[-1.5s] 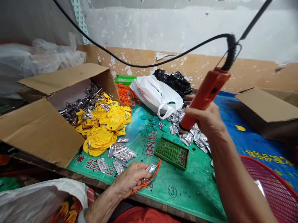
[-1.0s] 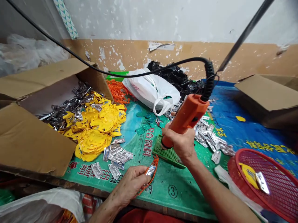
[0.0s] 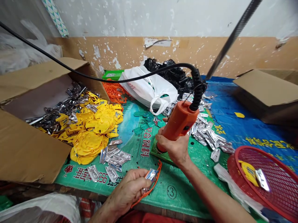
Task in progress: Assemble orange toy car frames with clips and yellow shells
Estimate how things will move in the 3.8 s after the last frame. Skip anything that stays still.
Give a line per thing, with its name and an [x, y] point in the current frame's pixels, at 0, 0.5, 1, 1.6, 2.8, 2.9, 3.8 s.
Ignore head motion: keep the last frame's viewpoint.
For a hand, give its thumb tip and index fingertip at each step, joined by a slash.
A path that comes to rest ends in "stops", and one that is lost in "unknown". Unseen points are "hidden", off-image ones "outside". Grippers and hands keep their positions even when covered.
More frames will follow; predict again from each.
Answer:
orange electric screwdriver: [177, 125] [208, 117] [205, 137] [205, 137] [187, 125] [186, 124] [178, 126]
orange toy car frame: [150, 183] [151, 182] [148, 182] [147, 182] [145, 174] stops
left hand: [153, 182]/[151, 186] [155, 183]/[158, 180] [156, 181]/[158, 178] [155, 180]/[157, 177] [148, 172]/[145, 173] [148, 171]/[146, 173] [141, 166]/[142, 170]
right hand: [157, 135]/[164, 134] [168, 133]/[173, 133] [165, 152]/[171, 126] [162, 154]/[172, 121] [161, 135]/[167, 130] [160, 135]/[166, 131] [156, 136]/[160, 136]

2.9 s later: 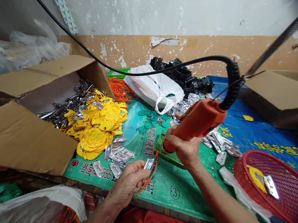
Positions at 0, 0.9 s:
orange electric screwdriver: [194, 125] [185, 126]
left hand: [152, 170]/[149, 172] [146, 164]/[146, 169]
right hand: [166, 135]/[172, 130] [161, 135]/[166, 135]

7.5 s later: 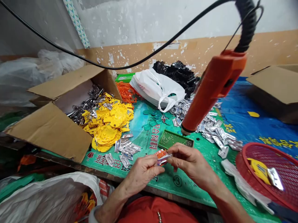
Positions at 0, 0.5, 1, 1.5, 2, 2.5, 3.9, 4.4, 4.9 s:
orange toy car frame: [160, 158] [163, 157] [165, 158] [168, 161] [167, 159] [167, 156] [167, 158] [166, 162] [158, 171]
silver clip: [164, 159] [167, 165] [165, 174] [166, 177] [164, 174] [165, 167] [165, 169] [166, 173] [161, 167]
left hand: [164, 168]/[168, 168] [167, 176]/[173, 166] [166, 176]/[169, 167] [164, 173]/[168, 168] [162, 169]/[168, 166] [156, 166]/[162, 167] [157, 168]/[164, 164] [159, 171]/[165, 178] [162, 173]/[162, 179]
right hand: [167, 159]/[165, 157] [171, 164]/[169, 163] [176, 170]/[173, 167] [179, 174]/[176, 172] [178, 171]/[170, 166] [179, 169]/[173, 163] [176, 171]/[171, 167] [170, 174]/[166, 172] [159, 168]/[158, 170]

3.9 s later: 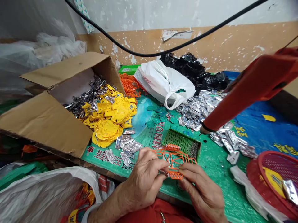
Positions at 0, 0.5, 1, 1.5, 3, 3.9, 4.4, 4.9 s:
orange electric screwdriver: [254, 90] [254, 90] [254, 90] [237, 89] [203, 111] [207, 110] [230, 120] [218, 123]
orange toy car frame: [173, 162] [172, 166] [161, 173] [157, 172] [158, 166] stops
silver clip: [170, 174] [171, 178] [164, 170] [161, 163] [162, 159] stops
left hand: [161, 172]/[170, 170] [164, 176]/[169, 183] [165, 176]/[165, 182] [163, 169]/[166, 173] [165, 162]/[166, 169] [165, 162]/[168, 166] stops
right hand: [183, 178]/[177, 173] [175, 180]/[171, 178] [163, 171]/[161, 172] [225, 103]/[218, 84] [178, 121]/[182, 119] [179, 119]/[183, 119] [191, 136]/[204, 105] [184, 142]/[194, 113]

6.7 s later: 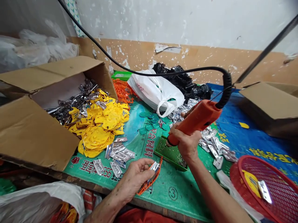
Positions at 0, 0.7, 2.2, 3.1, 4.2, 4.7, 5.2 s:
orange electric screwdriver: [195, 121] [191, 122] [213, 157] [217, 159] [225, 148] [242, 129] [206, 95]
orange toy car frame: [151, 177] [151, 176] [154, 178] [156, 179] [154, 181] [158, 181] [161, 178]
silver clip: [154, 167] [154, 167] [158, 172] [158, 172] [156, 175] [159, 176] [160, 173]
left hand: [156, 172]/[157, 166] [156, 172]/[157, 164] [162, 187]/[162, 164] [163, 187]/[162, 177] [159, 190]/[163, 173] [157, 185]/[162, 170] [158, 178]/[160, 168]
right hand: [172, 129]/[174, 128] [169, 130]/[173, 129] [186, 170]/[191, 135] [166, 170]/[176, 141] [192, 149]/[209, 124] [201, 138]/[208, 138] unknown

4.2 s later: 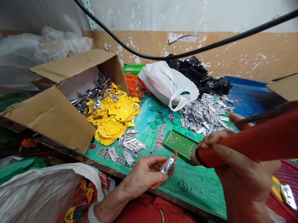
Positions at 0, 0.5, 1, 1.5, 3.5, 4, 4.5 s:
orange electric screwdriver: [251, 141] [272, 124] [230, 85] stops
orange toy car frame: [165, 170] [170, 170] [173, 168] [174, 160] [179, 172] [165, 177] [146, 181]
silver clip: [168, 165] [171, 166] [172, 164] [164, 155] [186, 174] [170, 171] [149, 174]
left hand: [171, 179]/[174, 164] [169, 173]/[174, 161] [171, 168]/[172, 159] [167, 155]/[168, 151] [184, 193]/[178, 156] [176, 189]/[164, 150] [150, 175]/[150, 155]
right hand: [212, 141]/[232, 116] [219, 131]/[226, 133] unknown

